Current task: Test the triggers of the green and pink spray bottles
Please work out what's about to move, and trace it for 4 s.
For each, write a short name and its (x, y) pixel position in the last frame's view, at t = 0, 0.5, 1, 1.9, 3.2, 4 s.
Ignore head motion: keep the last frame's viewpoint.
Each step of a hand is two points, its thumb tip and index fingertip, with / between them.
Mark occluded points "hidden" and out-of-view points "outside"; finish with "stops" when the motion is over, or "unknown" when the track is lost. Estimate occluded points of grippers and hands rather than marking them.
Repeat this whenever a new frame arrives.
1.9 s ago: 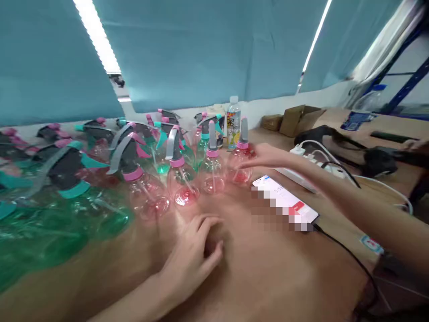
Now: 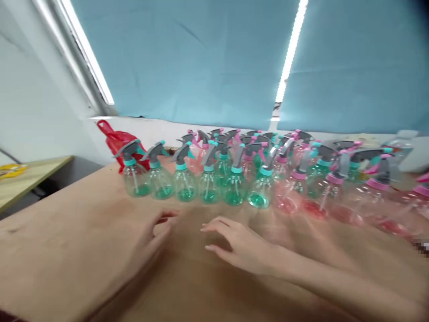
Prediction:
green spray bottle with grey head: (135, 174) (135, 174) (146, 188) (178, 229) (273, 218) (287, 215)
left hand: (175, 221)/(177, 217) (127, 189)/(118, 183) unknown
right hand: (212, 247)/(202, 233) (144, 221)/(137, 206) (138, 222)/(142, 196) (171, 262)/(187, 206) (294, 273)/(279, 226) (294, 269)/(278, 223)

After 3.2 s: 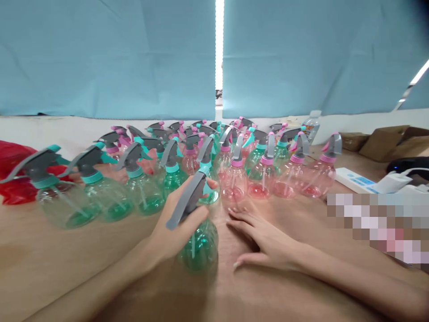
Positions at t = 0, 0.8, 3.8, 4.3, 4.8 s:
green spray bottle with grey head: (198, 229) (214, 220) hidden hidden (206, 226)
left hand: (205, 205)/(215, 191) (215, 204)/(226, 180) unknown
right hand: (238, 272)/(228, 223) (236, 270)/(225, 221) (236, 262)/(228, 222) unknown

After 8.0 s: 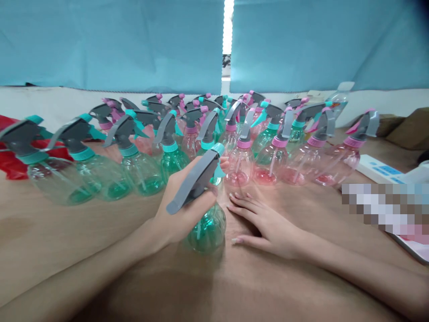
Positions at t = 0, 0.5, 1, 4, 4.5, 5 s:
left hand: (211, 192)/(213, 184) (212, 194)/(213, 184) (213, 195)/(228, 169) unknown

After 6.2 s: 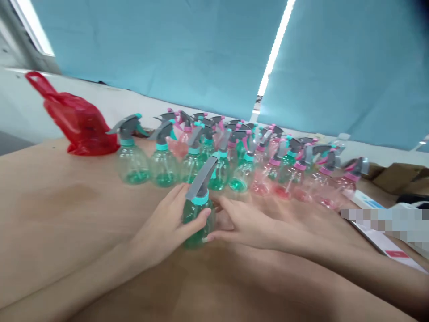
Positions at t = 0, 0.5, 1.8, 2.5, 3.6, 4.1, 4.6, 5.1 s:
green spray bottle with grey head: (197, 213) (61, 199) (93, 162) (92, 151) stops
green spray bottle with grey head: (131, 157) (131, 157) (128, 164) (101, 193) (245, 198) (251, 196) stops
left hand: (208, 208)/(204, 202) (61, 186)/(67, 173) (90, 154)/(87, 142) (84, 194)/(80, 172) (256, 186)/(263, 174) (259, 186)/(265, 171) (257, 187)/(264, 179) (255, 185)/(263, 178)
right hand: (205, 242)/(203, 198) (106, 194)/(122, 170) (117, 161)/(129, 150) (89, 198)/(112, 176) (261, 231)/(252, 209) stops

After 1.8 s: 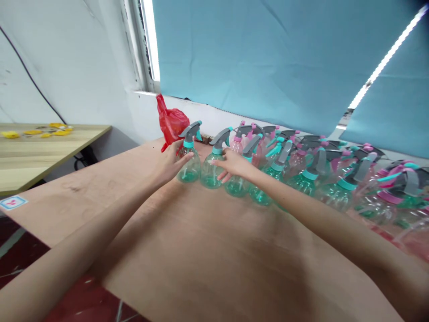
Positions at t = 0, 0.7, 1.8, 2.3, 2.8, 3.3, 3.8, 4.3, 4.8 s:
green spray bottle with grey head: (188, 159) (190, 150) stops
green spray bottle with grey head: (214, 165) (210, 189) (376, 234) (389, 233) (393, 237) (396, 236) (390, 234) stops
left hand: (192, 153)/(188, 143) (211, 189)/(200, 169) (392, 222)/(402, 208) (397, 224)/(403, 204) (396, 224)/(405, 215) (392, 221)/(406, 215) (390, 220)/(398, 204) stops
right hand: (208, 161)/(213, 152) (207, 192)/(211, 175) (368, 279)/(343, 243) (373, 279)/(344, 240) (374, 278)/(346, 240) (374, 277)/(345, 240) stops

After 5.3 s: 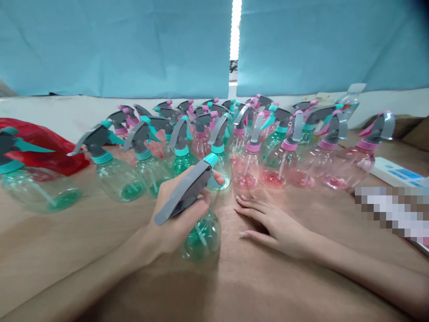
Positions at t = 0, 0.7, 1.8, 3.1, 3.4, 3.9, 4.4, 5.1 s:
left hand: (208, 199)/(221, 180) (207, 198)/(216, 186) (210, 198)/(218, 175) (208, 199)/(218, 185) (207, 201)/(210, 192) (211, 199)/(220, 175) stops

